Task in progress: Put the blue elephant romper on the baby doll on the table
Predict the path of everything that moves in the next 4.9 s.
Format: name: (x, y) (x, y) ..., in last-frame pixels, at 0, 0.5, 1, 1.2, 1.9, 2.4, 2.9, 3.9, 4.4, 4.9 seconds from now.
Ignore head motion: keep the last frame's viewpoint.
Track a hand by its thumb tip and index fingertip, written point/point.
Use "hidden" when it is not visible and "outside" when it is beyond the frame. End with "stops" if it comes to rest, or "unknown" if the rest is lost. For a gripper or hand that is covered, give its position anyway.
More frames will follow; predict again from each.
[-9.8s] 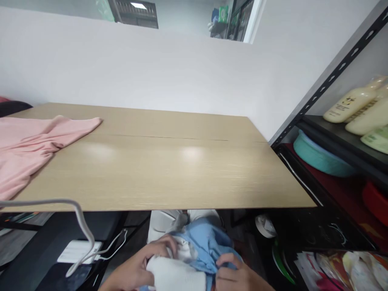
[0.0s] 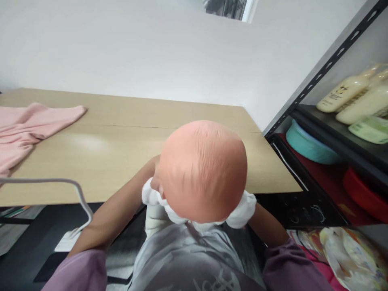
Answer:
baby doll in white outfit: hidden hidden (188, 174) (187, 168) (187, 157) (186, 144) stops

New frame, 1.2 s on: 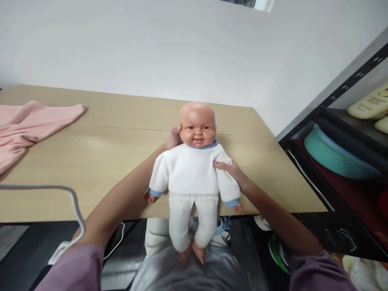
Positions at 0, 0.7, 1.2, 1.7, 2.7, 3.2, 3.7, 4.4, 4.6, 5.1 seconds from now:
baby doll in white outfit: (194, 182) (194, 165) (192, 151) stops
left hand: (180, 123)/(201, 122) (188, 120)/(202, 127) (186, 110)/(197, 119) (188, 112)/(197, 118) (187, 113)/(193, 113) (189, 121)/(188, 114) (191, 119)/(189, 115) stops
right hand: (212, 163)/(210, 159) (213, 152)/(214, 143) (221, 147)/(220, 141) (216, 153)/(219, 145) stops

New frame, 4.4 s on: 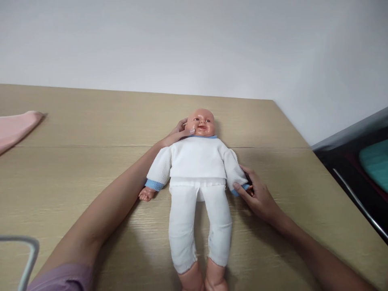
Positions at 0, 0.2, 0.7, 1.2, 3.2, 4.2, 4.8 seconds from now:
blue elephant romper: hidden hidden hidden hidden (229, 275) outside (251, 268)
left hand: (195, 130)/(193, 118) (196, 130)/(193, 119) (196, 130)/(193, 119) (195, 130)/(191, 117) (214, 278)/(203, 267) outside/(257, 242) (305, 258)/(271, 217)
right hand: (235, 183)/(236, 168) (235, 182)/(236, 168) (235, 183)/(236, 168) (238, 180)/(242, 164) (255, 267)/(242, 249) (322, 288)/(305, 247) (321, 247)/(258, 164)

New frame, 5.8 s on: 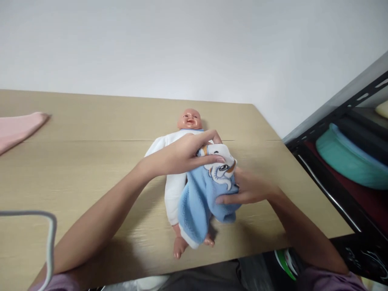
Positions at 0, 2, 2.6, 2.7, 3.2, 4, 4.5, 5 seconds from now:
blue elephant romper: (210, 190) (218, 201) (227, 185) (221, 186) (194, 219) (191, 226) (191, 217) (186, 209)
left hand: (227, 161)/(219, 154) (196, 203)/(194, 202) (230, 209)/(227, 180) (222, 191)/(216, 170) (181, 232)/(174, 225) (179, 242)/(178, 246) (177, 233)/(172, 211) (173, 226)/(172, 208)

